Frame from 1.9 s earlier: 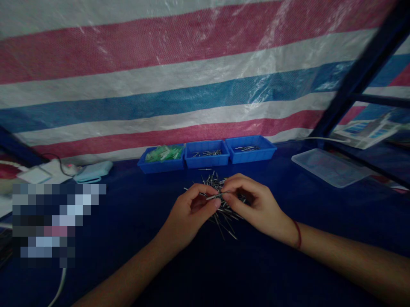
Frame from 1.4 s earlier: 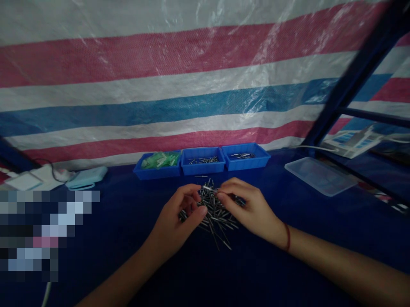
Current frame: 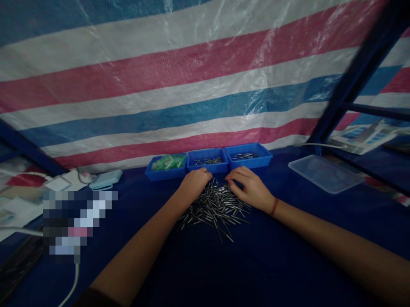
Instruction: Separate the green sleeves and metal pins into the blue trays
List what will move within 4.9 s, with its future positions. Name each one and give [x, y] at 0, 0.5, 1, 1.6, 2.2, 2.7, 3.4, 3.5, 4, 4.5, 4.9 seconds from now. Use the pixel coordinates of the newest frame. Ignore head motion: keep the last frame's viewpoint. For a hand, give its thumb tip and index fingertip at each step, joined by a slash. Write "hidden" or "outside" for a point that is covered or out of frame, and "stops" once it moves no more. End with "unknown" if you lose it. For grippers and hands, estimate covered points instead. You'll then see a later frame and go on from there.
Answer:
metal pin: [213, 181] [223, 185] [227, 194] [223, 191] [220, 188] [242, 155] hidden hidden hidden hidden hidden
left hand: [212, 178]/[214, 180] [218, 184]/[219, 188] [226, 193]/[228, 196] [226, 195]/[225, 194] [226, 194]/[221, 190] [202, 187]/[205, 185] [201, 199]/[202, 197] [199, 199]/[201, 198] [214, 200]/[214, 198] [221, 204]/[224, 202] [221, 203]/[224, 206]
right hand: [230, 181]/[225, 182] [224, 190]/[223, 192] [231, 194]/[230, 196] [231, 195]/[230, 195] [230, 190]/[227, 194] [242, 157]/[242, 157] [230, 189]/[228, 193] [230, 189]/[228, 193] [220, 208]/[214, 202] [225, 199]/[224, 201] [224, 200]/[223, 202]

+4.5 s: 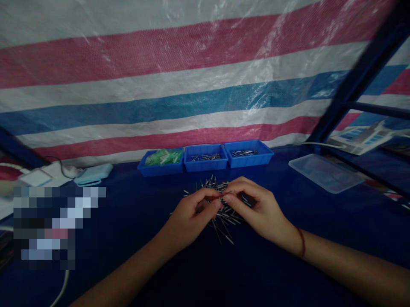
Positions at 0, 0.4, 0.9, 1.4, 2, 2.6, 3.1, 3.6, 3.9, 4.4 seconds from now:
metal pin: [220, 196] [220, 197] [215, 195] [217, 187] hidden hidden hidden hidden hidden hidden
metal pin: hidden hidden hidden hidden hidden hidden [194, 184] [218, 195] stops
left hand: [221, 203]/[224, 201] [222, 202]/[224, 205] [218, 199]/[217, 195] [214, 197]/[210, 188] [193, 192]/[197, 188] [193, 199]/[197, 199] [195, 182]/[197, 186] [216, 195]/[217, 207] [221, 200]/[227, 208] [220, 200]/[223, 199]
right hand: [226, 197]/[225, 199] [225, 199]/[224, 201] [226, 198]/[224, 198] [229, 187]/[224, 190] [249, 166]/[245, 162] [230, 188]/[222, 183] [221, 199]/[216, 192] [224, 199]/[219, 195] [224, 198]/[220, 198] [225, 198]/[216, 195]

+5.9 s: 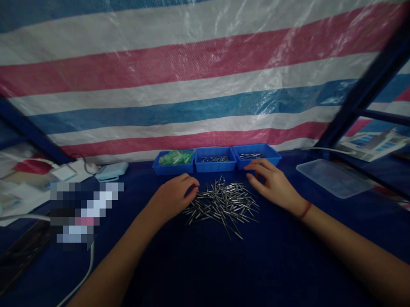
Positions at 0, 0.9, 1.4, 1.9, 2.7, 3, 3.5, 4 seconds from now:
metal pin: hidden [217, 194] [227, 197] [228, 196] [224, 197] [229, 178] hidden hidden
left hand: [198, 189]/[201, 188] [217, 195]/[217, 204] [227, 202]/[229, 206] [227, 201]/[228, 203] [226, 200]/[225, 200] [225, 198]/[221, 202] [208, 191]/[210, 191] [203, 195]/[203, 194]
right hand: [249, 176]/[244, 170] [230, 201]/[224, 190] [233, 197]/[227, 196] [233, 197]/[231, 196] [231, 198]/[227, 197] [241, 179]/[237, 182] [264, 160]/[263, 156] [238, 190]/[233, 185]

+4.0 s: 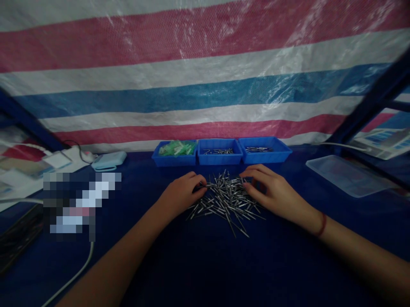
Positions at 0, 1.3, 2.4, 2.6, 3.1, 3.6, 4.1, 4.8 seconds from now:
metal pin: hidden hidden [235, 191] [235, 192] [234, 193] [231, 192] [270, 145] hidden
left hand: [206, 188]/[205, 186] [206, 188]/[206, 187] [235, 194]/[234, 193] [239, 198]/[241, 198] [237, 197]/[237, 196] [236, 195]/[231, 193] [226, 180]/[226, 179] [210, 188]/[212, 185]
right hand: [245, 184]/[239, 178] [240, 191]/[231, 187] [238, 193]/[236, 196] [240, 193]/[236, 193] [242, 193]/[239, 193] [237, 194]/[234, 196] [275, 143]/[273, 141] [259, 165]/[254, 163]

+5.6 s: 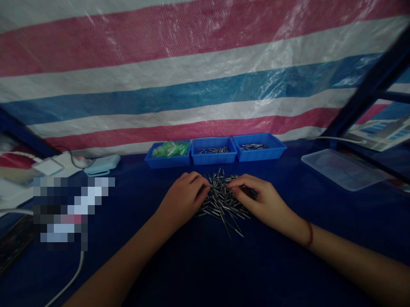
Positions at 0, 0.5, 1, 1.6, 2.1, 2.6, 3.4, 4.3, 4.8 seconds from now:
metal pin: hidden [227, 193] [227, 194] [224, 194] [261, 136] hidden hidden hidden hidden
left hand: [209, 189]/[210, 190] [228, 197]/[230, 200] [228, 197]/[230, 198] [224, 195]/[223, 197] [230, 201]/[226, 180] [207, 191]/[206, 188] [216, 191]/[218, 197] [224, 196]/[225, 199] [224, 194]/[223, 194]
right hand: [233, 189]/[227, 190] [230, 196]/[226, 193] [232, 194]/[229, 195] [230, 196]/[228, 195] [265, 142]/[263, 138] [253, 165]/[248, 160] [228, 192]/[224, 187] [230, 193]/[226, 192] [229, 195]/[227, 193]

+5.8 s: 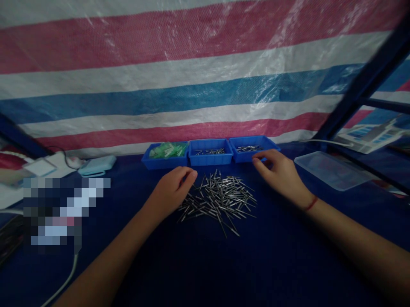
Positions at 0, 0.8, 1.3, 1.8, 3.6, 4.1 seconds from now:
metal pin: hidden [210, 191] [221, 193] [222, 193] [253, 150] hidden
left hand: [196, 174]/[198, 178] [208, 193]/[207, 195] [218, 195]/[220, 191] [219, 195]/[220, 194] [222, 210]/[223, 212] unknown
right hand: [254, 160]/[251, 160] [224, 200]/[217, 184] [222, 201]/[215, 201] [222, 202]/[217, 205] [258, 156]/[253, 152] [258, 155]/[254, 148]

